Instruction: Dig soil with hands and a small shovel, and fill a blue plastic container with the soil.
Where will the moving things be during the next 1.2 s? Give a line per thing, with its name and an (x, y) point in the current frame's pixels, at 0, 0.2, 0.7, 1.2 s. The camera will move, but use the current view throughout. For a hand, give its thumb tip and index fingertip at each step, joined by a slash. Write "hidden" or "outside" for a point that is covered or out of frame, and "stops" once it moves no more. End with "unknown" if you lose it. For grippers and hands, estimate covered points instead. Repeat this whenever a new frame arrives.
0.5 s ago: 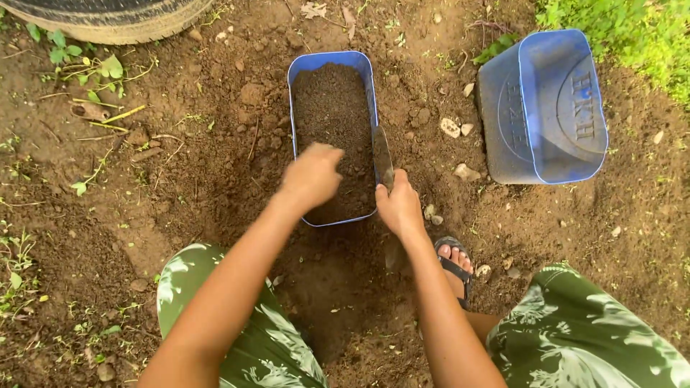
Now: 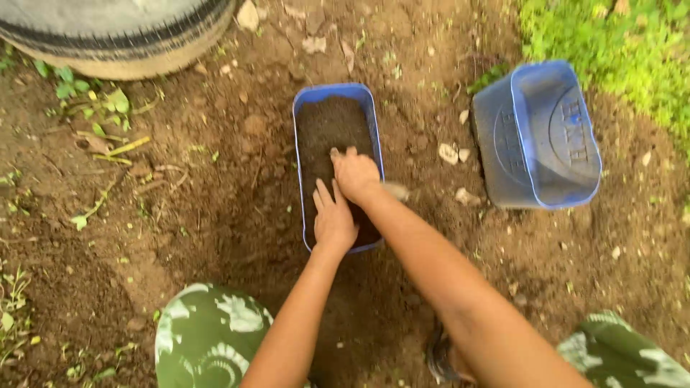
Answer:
small metal hand shovel: (392, 191) (436, 167) (444, 169) hidden
left hand: (350, 217)/(329, 175) (325, 196)/(323, 179) (333, 216)/(328, 202) (349, 207)/(343, 186)
right hand: (343, 175)/(337, 153) (357, 166)/(341, 149) (384, 197)/(372, 199) (376, 188)/(373, 179)

